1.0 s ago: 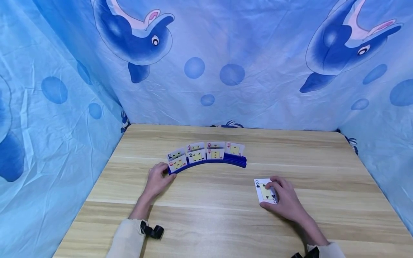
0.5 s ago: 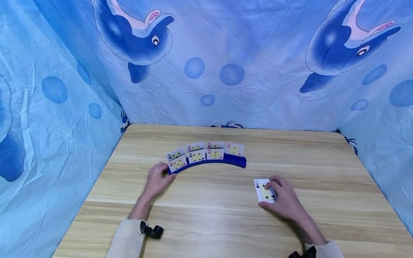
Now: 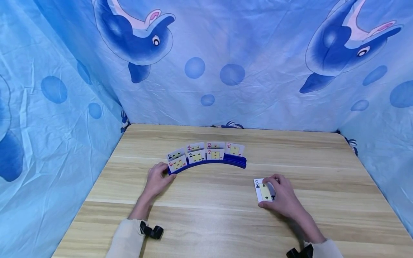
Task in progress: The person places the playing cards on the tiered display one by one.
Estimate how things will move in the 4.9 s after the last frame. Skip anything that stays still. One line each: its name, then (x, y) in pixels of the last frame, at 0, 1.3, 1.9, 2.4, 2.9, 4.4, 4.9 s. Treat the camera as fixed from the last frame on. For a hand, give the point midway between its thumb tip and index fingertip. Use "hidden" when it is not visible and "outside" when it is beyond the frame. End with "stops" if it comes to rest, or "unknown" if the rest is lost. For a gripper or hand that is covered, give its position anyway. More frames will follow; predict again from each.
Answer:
two of clubs playing card: (265, 191) (272, 193) (275, 190) (272, 178) (264, 166) (239, 156) (237, 157)
right hand: (258, 194) (273, 188) (276, 186) (275, 174) (267, 162) (240, 153) (239, 154)

